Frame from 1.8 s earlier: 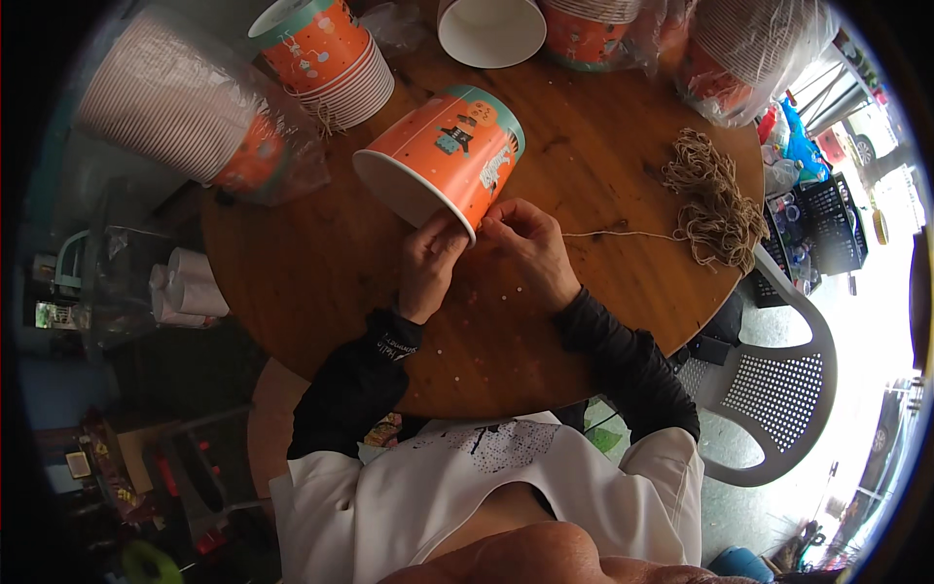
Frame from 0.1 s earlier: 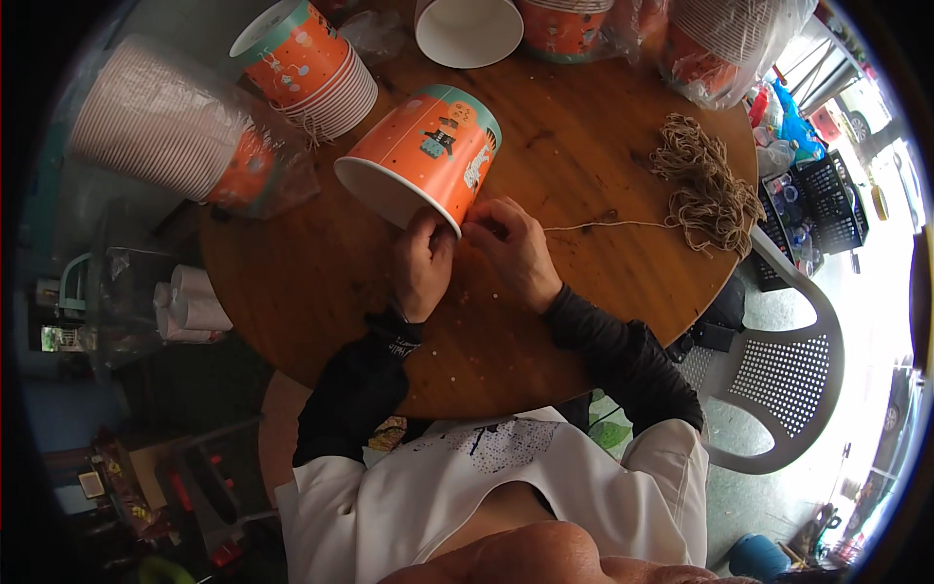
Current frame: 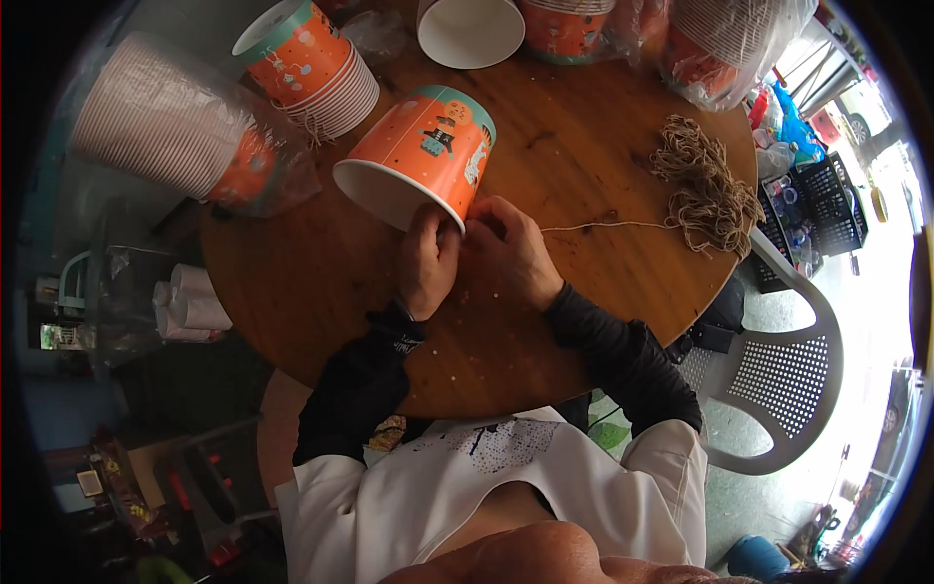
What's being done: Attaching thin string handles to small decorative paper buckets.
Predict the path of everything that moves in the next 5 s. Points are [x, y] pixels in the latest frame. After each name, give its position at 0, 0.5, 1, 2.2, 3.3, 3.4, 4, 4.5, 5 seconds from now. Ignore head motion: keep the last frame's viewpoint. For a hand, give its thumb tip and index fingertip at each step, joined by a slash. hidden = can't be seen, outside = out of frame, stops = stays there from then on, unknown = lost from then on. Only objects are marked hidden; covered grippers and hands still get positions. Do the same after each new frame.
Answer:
orange paper bucket: [419, 156] [431, 140] [442, 130] [462, 142] [478, 134] [480, 134] [491, 135] [494, 134] [487, 131]
thin piece of twine: [584, 226] [566, 215] [580, 218] [557, 180] [533, 206] [539, 205] [532, 225] stops
left hand: [452, 220]/[450, 208] [460, 236]/[459, 227] [476, 205]/[485, 191] [523, 177]/[528, 166] [530, 212]/[522, 202] [532, 209]/[529, 196] [514, 177]/[523, 180] [531, 188]/[529, 182] [526, 191]/[526, 189]
right hand: [471, 230]/[476, 218] [464, 217]/[470, 197] [493, 206]/[495, 191] [543, 200]/[551, 195] [541, 200]/[533, 191] [547, 195]/[541, 184] [559, 185]/[564, 165] [568, 176]/[571, 177] [541, 204]/[544, 190]

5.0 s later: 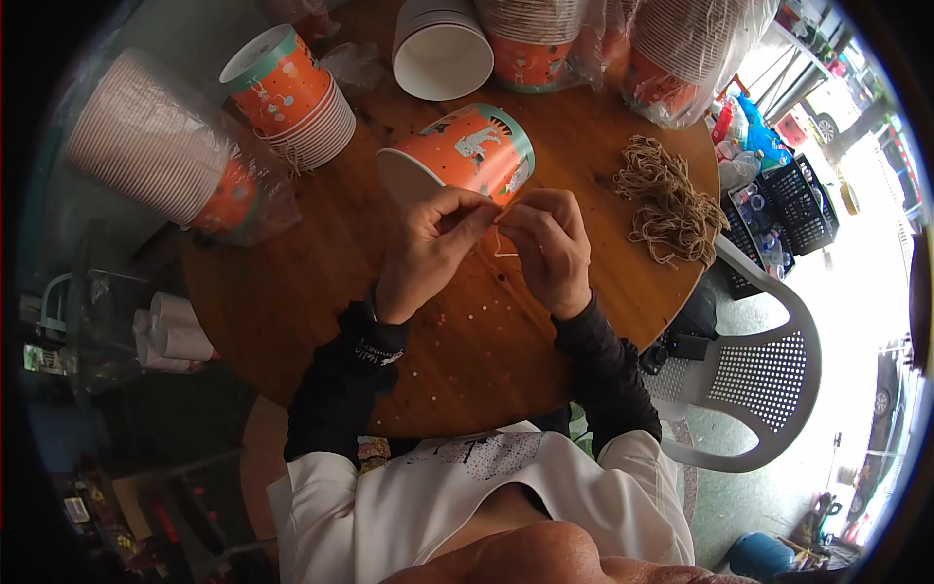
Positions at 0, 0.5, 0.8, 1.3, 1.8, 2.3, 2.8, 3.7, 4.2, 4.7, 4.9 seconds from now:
orange paper bucket: [458, 161] [461, 158] [461, 158] [462, 157] [476, 161] [484, 160] [487, 158] [482, 162] [483, 158] [489, 167] [515, 223]
thin piece of twine: [499, 251] [500, 251] [500, 248] [508, 248] [507, 261] [511, 266] [509, 268] [503, 212] [501, 216] [545, 188] [566, 173]
left hand: [495, 215]/[496, 214] [489, 207]/[497, 207] [490, 206]/[492, 203] [489, 215]/[492, 204] [487, 206]/[495, 217] [496, 214]/[505, 222] [499, 215]/[503, 218] [479, 204]/[476, 205] [488, 214]/[494, 186] [467, 195]/[466, 185] [475, 200]/[477, 193]
right hand: [510, 227]/[512, 214] [501, 221]/[507, 206] [503, 222]/[512, 211] [508, 221]/[516, 207] [508, 214]/[513, 207] [509, 214]/[509, 209] [504, 230]/[512, 211] [526, 198]/[524, 208] [520, 217]/[523, 214] [633, 170]/[638, 148] [673, 142]/[666, 124]

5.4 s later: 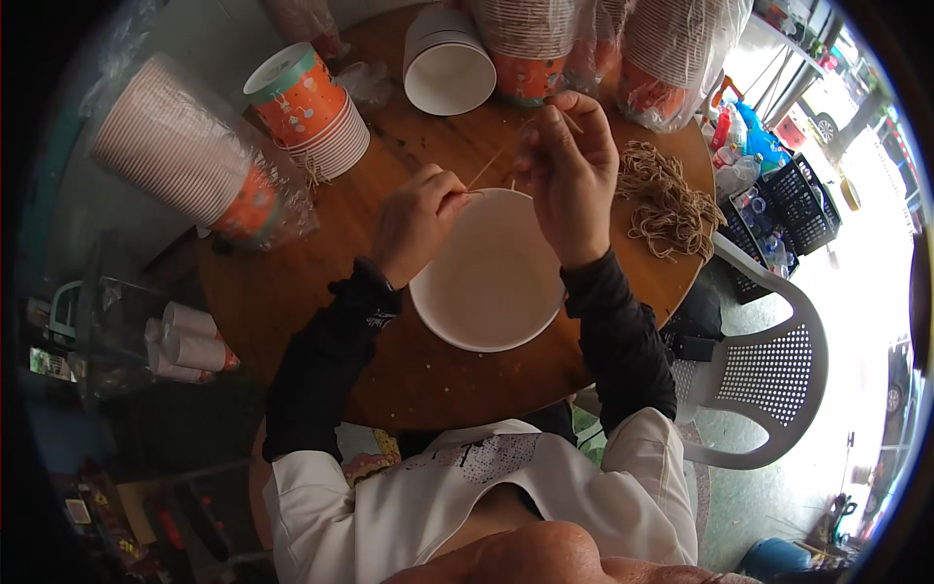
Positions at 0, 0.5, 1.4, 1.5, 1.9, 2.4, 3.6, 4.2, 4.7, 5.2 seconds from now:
orange paper bucket: [487, 270] [443, 229] stops
thin piece of twine: [504, 149] [520, 160] [505, 241] [505, 239] [503, 236] [502, 239] [501, 244] [503, 247] [505, 220] [487, 244]
left hand: [467, 195]/[458, 191] [401, 178]/[393, 178] [510, 312]/[529, 309] [516, 317]/[528, 311] [509, 329]/[508, 318] [481, 325]/[479, 330] [470, 326]/[471, 324] [485, 327]/[480, 326] [479, 277]/[477, 247] [474, 271]/[479, 253]
right hand: [554, 111]/[555, 103] [632, 152]/[616, 142] [574, 243]/[558, 239] [576, 253]/[561, 249] [523, 322]/[516, 310] [519, 331]/[524, 327] [502, 337]/[510, 330] [505, 335]/[511, 327] [560, 260]/[556, 261] [530, 273]/[523, 276]

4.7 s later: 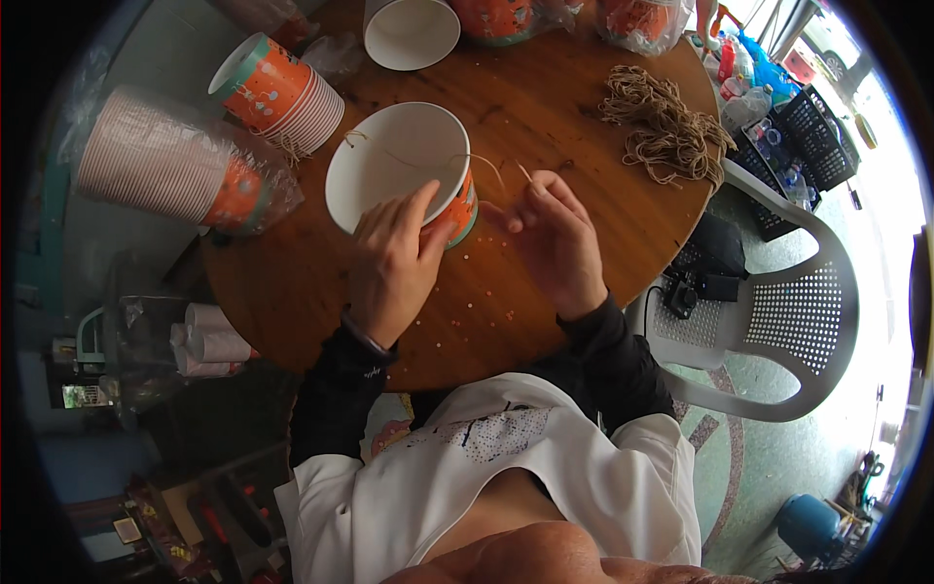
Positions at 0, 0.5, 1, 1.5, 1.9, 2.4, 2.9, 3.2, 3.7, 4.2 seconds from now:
thin piece of twine: [464, 156] [442, 184] [446, 198] [447, 202] [446, 207] [448, 211] [477, 181] [465, 151] [466, 149] [470, 158]
left hand: [446, 221]/[436, 189] [441, 215]/[443, 196] [440, 218]/[442, 195] [440, 221]/[443, 198] [440, 221]/[442, 198] [440, 220]/[443, 198] [439, 219]/[432, 212] [439, 220]/[434, 207] [439, 218]/[443, 196] [440, 224]/[439, 208]
right hand: [532, 191]/[529, 192] [495, 207]/[490, 213] [453, 256]/[458, 248] [431, 279]/[432, 269] [430, 280]/[431, 269] [434, 280]/[434, 268] [497, 203]/[498, 202] [485, 221]/[484, 220] [470, 224]/[474, 221] [476, 217]/[476, 194]

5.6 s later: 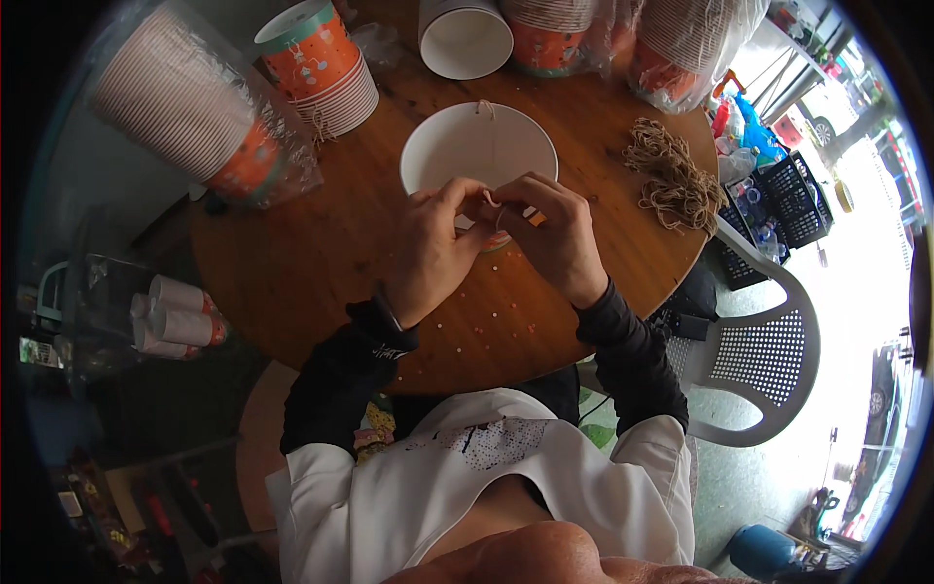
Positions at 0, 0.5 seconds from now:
left hand: [499, 218]/[492, 193] [486, 197]/[485, 198]
right hand: [504, 215]/[501, 198] [540, 224]/[527, 202]

